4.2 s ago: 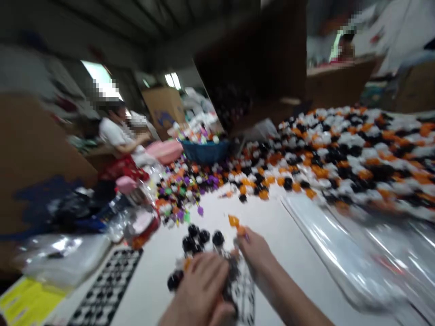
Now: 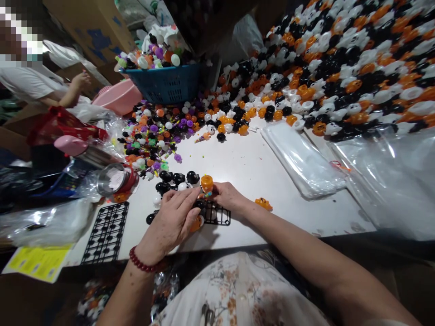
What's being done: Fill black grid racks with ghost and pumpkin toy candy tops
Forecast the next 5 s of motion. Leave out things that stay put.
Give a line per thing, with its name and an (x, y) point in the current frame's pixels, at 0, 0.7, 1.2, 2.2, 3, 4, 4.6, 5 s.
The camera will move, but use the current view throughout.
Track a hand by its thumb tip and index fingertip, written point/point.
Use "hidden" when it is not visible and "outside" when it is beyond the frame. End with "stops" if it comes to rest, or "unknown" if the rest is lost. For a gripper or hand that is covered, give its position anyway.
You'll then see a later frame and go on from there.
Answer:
black grid rack with toys: (212, 212) (219, 216) (216, 215) (216, 215) (211, 211) hidden (206, 204) (213, 221)
orange pumpkin candy toy: (207, 185) (203, 180) (203, 178) (203, 175) (200, 191) (197, 191) (197, 191) (189, 188)
left hand: (195, 209)/(203, 190) (220, 215)/(222, 200) (214, 204)/(213, 194) (223, 201)/(215, 203) (199, 202)/(201, 195) (229, 254)/(237, 218) (233, 236)/(239, 224) (210, 219)/(209, 201)
right hand: (206, 198)/(201, 194) (207, 199)/(204, 195) (207, 196)/(205, 194) (209, 199)/(207, 197) (207, 198)/(201, 198) (210, 199)/(204, 196) (231, 204)/(224, 193) unknown

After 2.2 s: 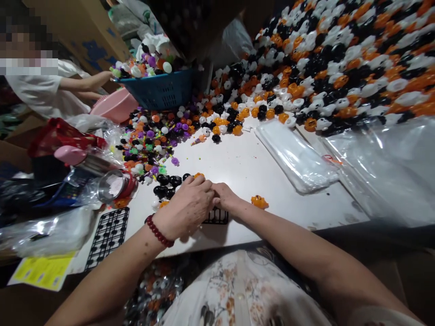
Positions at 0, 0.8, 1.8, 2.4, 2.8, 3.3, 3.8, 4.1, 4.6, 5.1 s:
black grid rack with toys: (214, 215) (209, 211) hidden (204, 204) (211, 220) (204, 218) (177, 215) (171, 207) stops
orange pumpkin candy toy: (199, 177) (197, 192) (194, 192) (194, 192) (186, 190) (190, 189) (171, 191) (160, 192) stops
white ghost toy with orange stem: (203, 136) (203, 136) (203, 136) (203, 136) (203, 136) (203, 136) (203, 136) (201, 141) (197, 150) (212, 181)
left hand: (218, 200)/(212, 203) (195, 203)/(197, 196) (224, 250)/(230, 216) (231, 234)/(235, 222) (206, 219)/(205, 201) (190, 207)/(195, 193) (158, 205)/(162, 191) (192, 217)/(196, 206) (212, 193)/(208, 184) (202, 190)/(200, 194)
right hand: (207, 199)/(205, 198) (205, 199)/(199, 199) (207, 199)/(202, 197) (228, 203)/(220, 193) unknown

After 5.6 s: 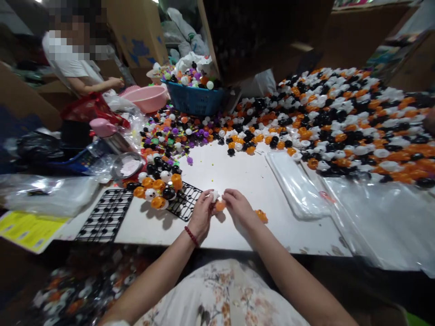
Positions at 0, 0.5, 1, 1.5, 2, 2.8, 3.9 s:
orange pumpkin top: (261, 216) (261, 216) (261, 216) (261, 216) (261, 216) (261, 216) (214, 175)
white ghost toy with orange stem: (218, 202) (207, 208) (213, 203) (219, 210) (220, 213) (224, 218) (251, 171)
left hand: (217, 194)/(215, 192) (210, 195)/(210, 192) (206, 197)/(212, 200) (216, 201)/(219, 208) (218, 201)/(217, 212) (221, 205)/(219, 218) (224, 168)/(219, 171)
right hand: (228, 195)/(227, 193) (215, 205)/(213, 205) (230, 201)/(228, 202) (228, 212)/(227, 208) (230, 212)/(228, 212) (223, 220)/(220, 220) (256, 152)/(258, 146)

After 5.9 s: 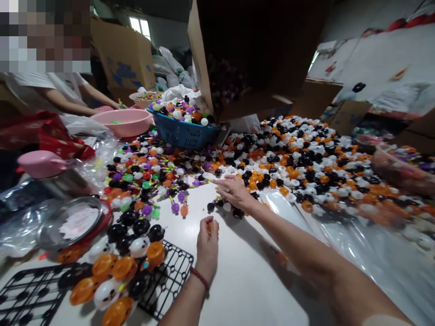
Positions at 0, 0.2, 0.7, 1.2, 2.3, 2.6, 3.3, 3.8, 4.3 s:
orange pumpkin top: (210, 226) (219, 230) (229, 242) (230, 243) (231, 255) (228, 254) (238, 263) hidden hidden
white toy insert with green stem: hidden (244, 191) (280, 263) (266, 269) (251, 289) (245, 284) (251, 282) hidden hidden
white toy insert with stem: hidden hidden hidden hidden hidden hidden (230, 199) (220, 232) (224, 224)
left hand: (216, 220)/(215, 220) (212, 218)/(218, 225) (220, 221)/(226, 231) (223, 222)/(226, 234) (226, 226)/(226, 242) (222, 224)/(224, 239) (229, 230)/(230, 240) (216, 221)/(216, 223) (222, 222)/(222, 222)
right hand: (218, 191)/(216, 183) (232, 188)/(231, 186) (242, 233)/(247, 224) (240, 244)/(235, 227) (234, 250)/(236, 248) (235, 246)/(234, 246) (232, 206)/(228, 196) (226, 234)/(221, 222) (239, 223)/(232, 211)

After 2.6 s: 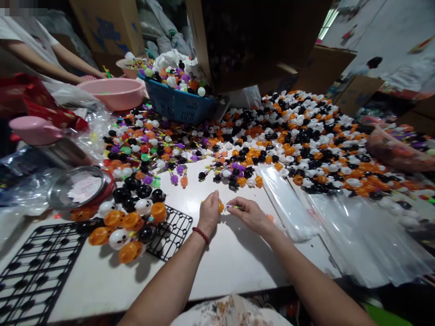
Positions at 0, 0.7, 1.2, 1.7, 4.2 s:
orange pumpkin top: (221, 207) (228, 211) hidden hidden (265, 219)
white toy insert with green stem: (231, 207) (235, 210) hidden hidden (270, 217)
white toy insert with stem: hidden (225, 171) (216, 198) (219, 191) (284, 223)
orange pumpkin top: hidden hidden hidden (229, 194) (290, 240)
left hand: (217, 191)/(219, 204) (224, 196)/(224, 205) (212, 188)/(212, 191) (218, 188)/(217, 190) (281, 245)/(287, 238)
right hand: (228, 208)/(228, 208) (228, 177)/(223, 169) (221, 199)/(217, 190) (233, 191)/(227, 180) (365, 153)/(354, 156)

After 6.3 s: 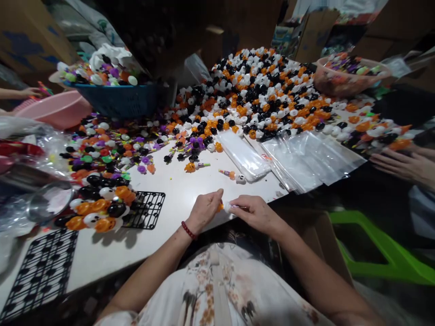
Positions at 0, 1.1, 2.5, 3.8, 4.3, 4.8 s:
white toy insert with stem: (229, 207) (210, 201) (202, 179) (202, 179) (202, 179) hidden
orange pumpkin top: (220, 206) (204, 201) (195, 184) (195, 184) (195, 184) hidden
black candy toy: hidden hidden (163, 192) (192, 195) (194, 199) hidden
purple toy insert with yellow stem: hidden hidden hidden hidden (200, 155) (244, 163)
left hand: (222, 189)/(222, 208) (202, 184)/(204, 201) (153, 181)/(165, 191) (188, 184)/(185, 191) (186, 164)/(185, 168) (221, 148)/(220, 147)
right hand: (230, 208)/(226, 209) (208, 201)/(209, 204) (182, 156)/(178, 155) (195, 159)/(195, 159) (202, 158)/(199, 155) (240, 160)/(243, 163)

